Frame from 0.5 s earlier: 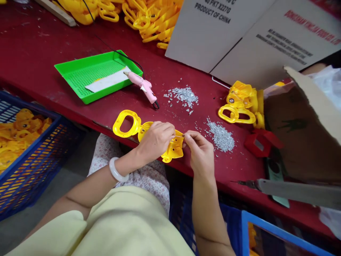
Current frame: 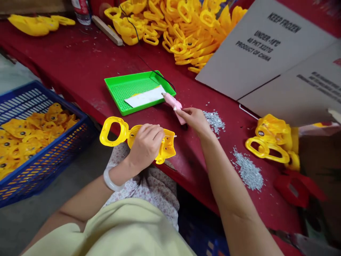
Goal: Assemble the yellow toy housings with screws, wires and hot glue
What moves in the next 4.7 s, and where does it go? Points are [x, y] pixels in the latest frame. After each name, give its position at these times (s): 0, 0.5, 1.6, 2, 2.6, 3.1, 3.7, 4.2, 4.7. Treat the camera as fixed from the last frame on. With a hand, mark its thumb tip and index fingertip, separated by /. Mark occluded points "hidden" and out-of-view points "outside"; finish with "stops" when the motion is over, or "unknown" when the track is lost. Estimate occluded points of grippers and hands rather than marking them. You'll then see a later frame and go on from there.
yellow toy housing with loop handle: [140, 138] [125, 127] [124, 128] [123, 128] [123, 128] [134, 132] stops
pink hot glue gun: [175, 105] [203, 105] [182, 122] [184, 123] [188, 123] [171, 98] [175, 100] stops
left hand: [162, 135]/[164, 136] [146, 120]/[148, 121] [145, 117]/[147, 120] [145, 117]/[147, 120] [145, 116]/[147, 120] [157, 126]/[158, 129] [159, 128]/[157, 131] [163, 131]/[160, 135] [163, 133]/[160, 136]
right hand: [176, 110]/[179, 115] [192, 118]/[190, 113] [178, 131]/[180, 139] [179, 131]/[181, 140] [187, 133]/[181, 137] [170, 99]/[168, 109] [170, 128]/[170, 127] [171, 133]/[172, 133] [172, 137]/[171, 140]

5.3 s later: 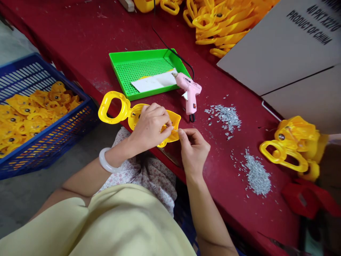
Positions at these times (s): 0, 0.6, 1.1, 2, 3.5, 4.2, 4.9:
yellow toy housing with loop handle: [140, 118] [140, 118] [140, 114] [143, 115] [142, 121] [82, 25] [105, 20]
left hand: [170, 125]/[167, 128] [171, 130]/[172, 130] [172, 136]/[173, 131] [151, 137]/[151, 112] [142, 129]/[150, 124] [99, 31]/[89, 18] [115, 59]/[119, 56]
right hand: [181, 131]/[179, 134] [180, 129]/[179, 133] [179, 128]/[177, 132] [190, 139]/[188, 140] [202, 131]/[198, 132] [196, 149]/[196, 149] [195, 148]/[193, 149]

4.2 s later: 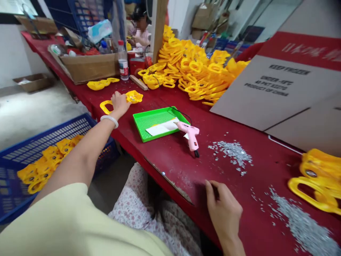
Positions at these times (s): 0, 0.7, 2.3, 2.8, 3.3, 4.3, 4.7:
yellow toy housing with loop handle: [121, 102] [133, 98] stops
yellow toy housing with loop handle: [319, 182] [319, 182] outside [276, 156] [217, 203] [216, 203] [220, 208]
small round metal component with wires: hidden hidden hidden [271, 166] [222, 210] [225, 212] [231, 205]
left hand: [130, 103]/[126, 98] [137, 116]/[140, 113] unknown
right hand: [207, 183]/[207, 184] [205, 182]/[204, 184] [311, 166]/[333, 173] [284, 190]/[301, 176] [235, 228]/[232, 207] [237, 218]/[232, 210] [231, 216]/[239, 210]

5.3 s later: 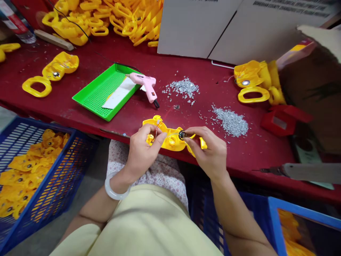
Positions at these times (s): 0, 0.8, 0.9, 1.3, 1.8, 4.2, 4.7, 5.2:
yellow toy housing with loop handle: [170, 139] [166, 137] [166, 137] [166, 136] [168, 135] [165, 127] stops
small round metal component with wires: [182, 134] [173, 141] [173, 141] [172, 140] [172, 139] [166, 130] stops
left hand: [166, 134]/[162, 135] [166, 146]/[166, 148] [166, 146]/[166, 148] [165, 146]/[166, 149] [164, 145]/[165, 147] [177, 99]/[180, 102] [193, 122]/[199, 121] [177, 156]/[175, 156]
right hand: [184, 140]/[184, 135] [176, 141]/[174, 140] [176, 140]/[174, 140] [174, 139]/[174, 141] [172, 139]/[176, 125] unknown

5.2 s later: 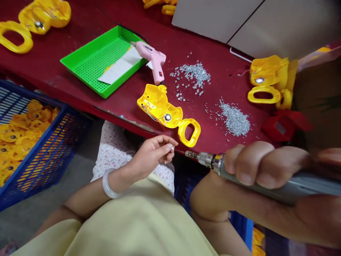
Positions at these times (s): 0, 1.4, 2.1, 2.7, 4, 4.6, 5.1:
small silver screw: [173, 149] [172, 147] [175, 130] [161, 112] hidden hidden hidden
small silver screw: hidden hidden hidden hidden hidden [185, 137] [169, 144]
left hand: [178, 146]/[174, 146] [175, 145]/[174, 144] [171, 141]/[175, 135] [168, 127]/[171, 125] [181, 95]/[182, 98] [185, 133]/[186, 133] [172, 144]/[169, 143]

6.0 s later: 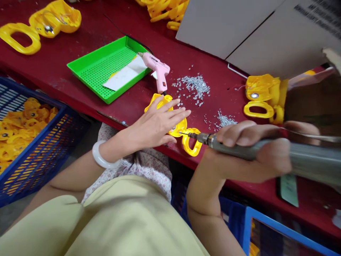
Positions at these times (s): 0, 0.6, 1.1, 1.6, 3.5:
yellow toy housing with loop handle: [174, 124] [173, 123] [173, 123] [173, 124] [170, 131]
grey electric screwdriver: [272, 153] [249, 130] [235, 125] [240, 121] [316, 207]
small silver screw: [181, 133] [173, 126] [166, 124] hidden hidden
left hand: [174, 137]/[188, 116] [164, 125]/[181, 116] [165, 124]/[180, 116] [165, 123]/[179, 117] [169, 109]/[164, 114]
right hand: [270, 145]/[293, 129] [221, 120]/[234, 106] [219, 118]/[225, 104] [203, 115]/[204, 107] unknown

